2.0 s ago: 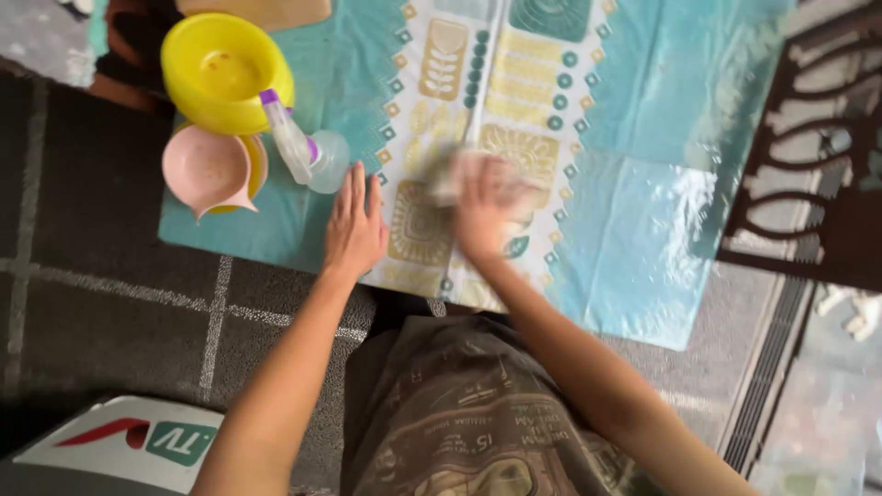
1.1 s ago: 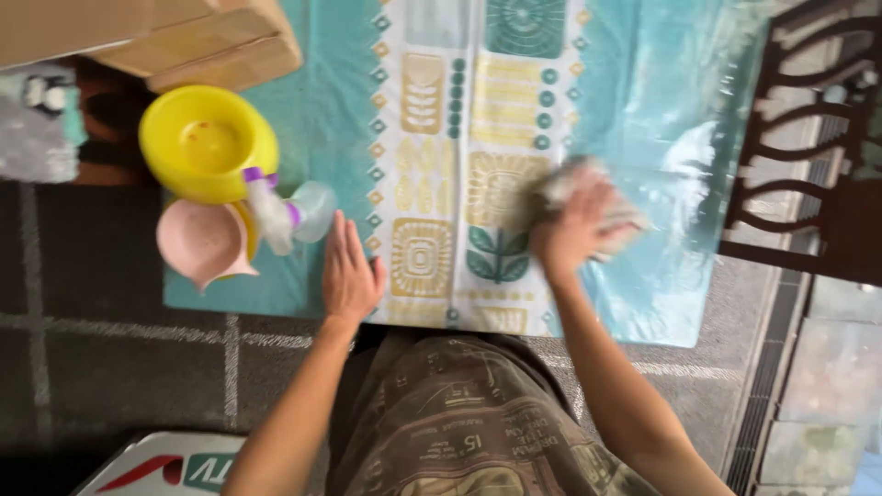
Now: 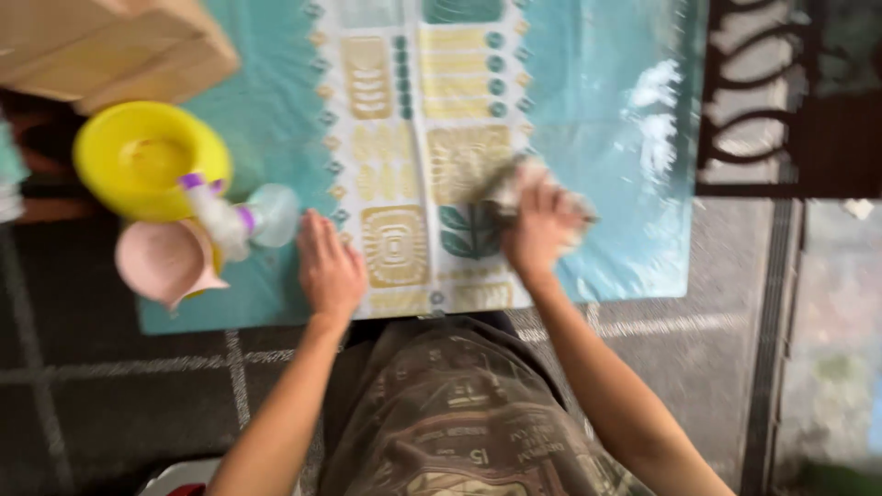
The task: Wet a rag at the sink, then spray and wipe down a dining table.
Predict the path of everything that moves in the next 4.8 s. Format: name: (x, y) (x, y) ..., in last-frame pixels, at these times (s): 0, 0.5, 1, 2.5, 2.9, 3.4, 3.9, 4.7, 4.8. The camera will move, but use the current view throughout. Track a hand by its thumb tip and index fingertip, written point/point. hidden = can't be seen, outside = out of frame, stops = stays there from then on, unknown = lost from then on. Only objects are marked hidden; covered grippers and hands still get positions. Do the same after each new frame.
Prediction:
beige cloth rag: (537, 204) (374, 182) (657, 158) (312, 127) (552, 74) (414, 50) (485, 23) (350, 7) (346, 15)
left hand: (349, 248)/(321, 216) (362, 248)/(336, 211) (350, 244)/(325, 205) (378, 209)/(355, 176) (346, 167)/(340, 172) (380, 146)/(365, 111) (373, 113)/(354, 82) (313, 37)/(295, 48) (340, 29)/(326, 43)
right hand: (515, 224)/(526, 171) (362, 195)/(338, 161) (645, 158)/(675, 123) (301, 135)/(289, 95) (554, 73)/(561, 42) (411, 72)/(414, 44) (488, 41)/(492, 7) (343, 39)/outside (348, 53)/outside

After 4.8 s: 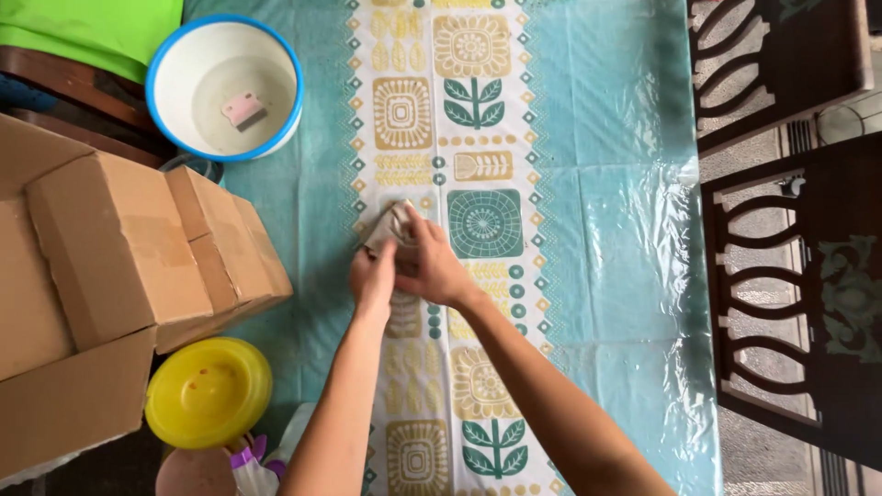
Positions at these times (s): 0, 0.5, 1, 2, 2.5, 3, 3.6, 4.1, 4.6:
beige cloth rag: (393, 234) (424, 238) (389, 231) (608, 199) (575, 176) (362, 157) (678, 152) (374, 83) (518, 27)
left hand: (386, 238)/(372, 242) (405, 226)/(398, 212) (350, 207)/(336, 198) (608, 205)/(614, 178) (551, 184)/(557, 153) (367, 187)/(345, 151) (668, 165)/(673, 140) (373, 99)/(362, 74) (521, 36)/(512, 10)
right hand: (393, 277)/(410, 205) (435, 240)/(464, 211) (411, 221)/(404, 200) (632, 227)/(623, 197) (557, 213)/(564, 176) (380, 182)/(365, 154) (676, 183)/(683, 153) (391, 120)/(376, 87) (544, 61)/(534, 26)

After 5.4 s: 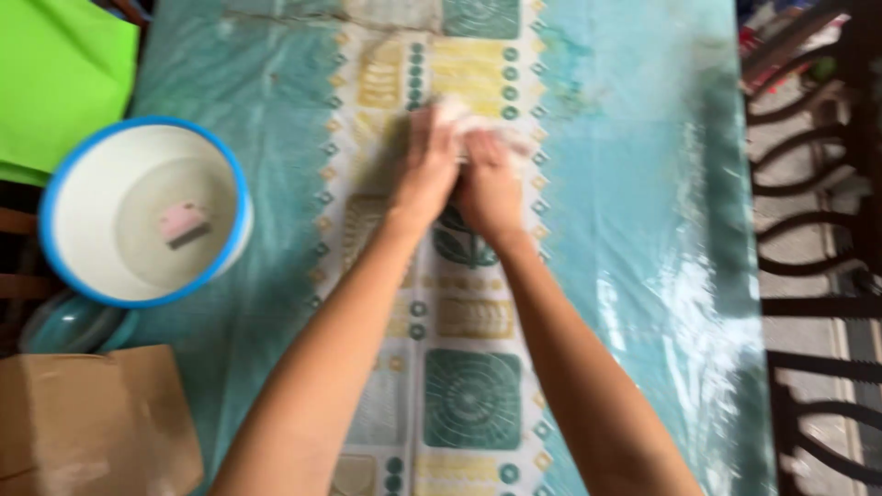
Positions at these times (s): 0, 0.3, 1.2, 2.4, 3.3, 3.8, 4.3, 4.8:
beige cloth rag: (469, 130) (347, 123) (766, 182) (280, 231) (757, 281) (503, 291) (400, 304) (779, 360)
left hand: (455, 146)/(455, 117) (326, 146)/(311, 118) (734, 190)/(747, 163) (323, 291)/(270, 247) (753, 346)/(748, 280) (513, 366)/(496, 321) (439, 361)/(405, 312) (779, 444)/(773, 374)
right hand: (467, 176)/(470, 135) (353, 154)/(338, 122) (762, 223)/(773, 190) (282, 237)/(304, 221) (780, 292)/(778, 273) (507, 309)/(517, 294) (408, 308)/(425, 296) (797, 377)/(799, 365)

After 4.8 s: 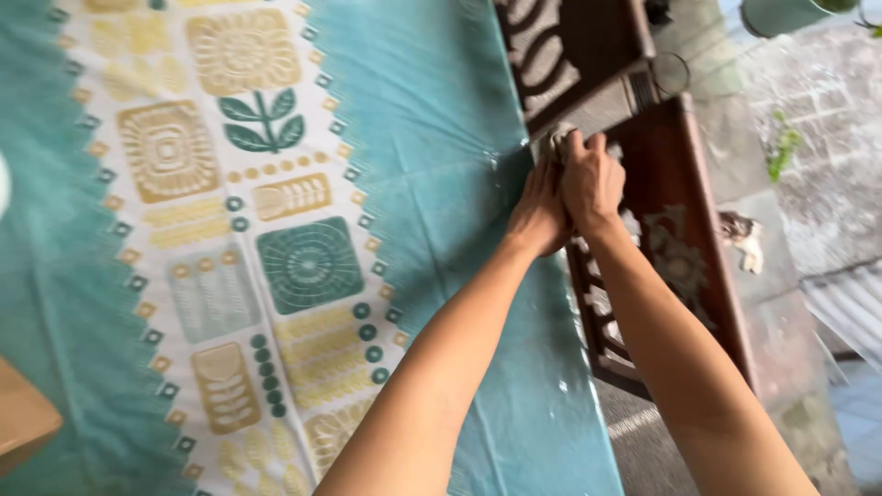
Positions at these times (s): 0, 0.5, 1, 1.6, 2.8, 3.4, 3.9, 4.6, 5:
beige cloth rag: (562, 146) (214, 217) (184, 278) (565, 186) (198, 381) (415, 294) (583, 272) (203, 468) (450, 360)
left hand: (576, 212)/(561, 159) (287, 271)/(212, 242) (261, 301)/(203, 278) (591, 242)/(569, 195) (280, 398)/(212, 377) (448, 318)/(435, 290) (569, 321)/(584, 287) (275, 479)/(241, 453) (481, 390)/(475, 361)
right hand: (576, 155)/(576, 144) (233, 223)/(237, 196) (213, 275)/(201, 252) (581, 197)/(574, 181) (185, 361)/(158, 337) (421, 272)/(394, 255) (585, 257)/(582, 249) (204, 444)/(175, 430) (457, 342)/(430, 326)

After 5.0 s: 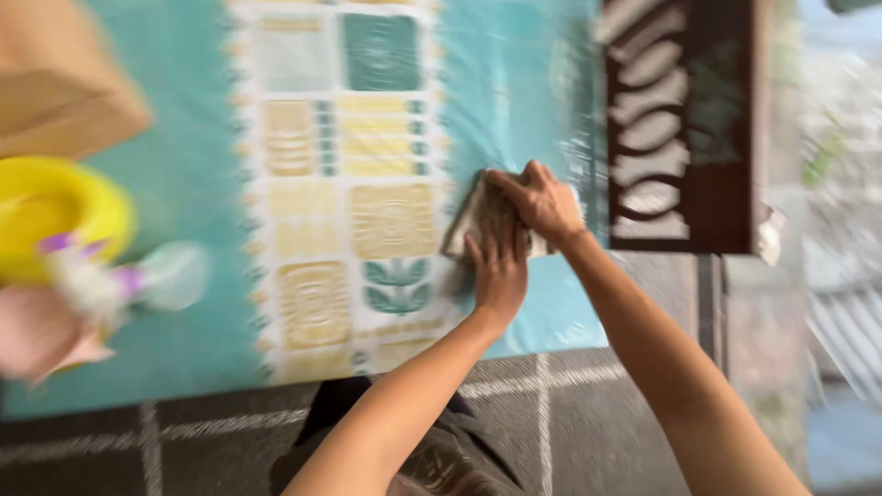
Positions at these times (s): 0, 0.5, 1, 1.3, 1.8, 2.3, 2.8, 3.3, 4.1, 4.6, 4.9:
beige cloth rag: (499, 216) (619, 219) (284, 331) (313, 328) (588, 332) (455, 356) (40, 458) outside outside outside outside
left hand: (518, 255)/(519, 226) (598, 270)/(626, 244) (300, 382)/(281, 341) (352, 370)/(338, 338) (589, 368)/(598, 341) (403, 343)/(430, 332) outside outside outside outside outside
right hand: (511, 197)/(492, 174) (623, 205)/(618, 195) (261, 306)/(243, 288) (321, 304)/(292, 289) (610, 326)/(594, 301) (517, 278)/(472, 281) (42, 411)/(49, 386) outside outside outside outside

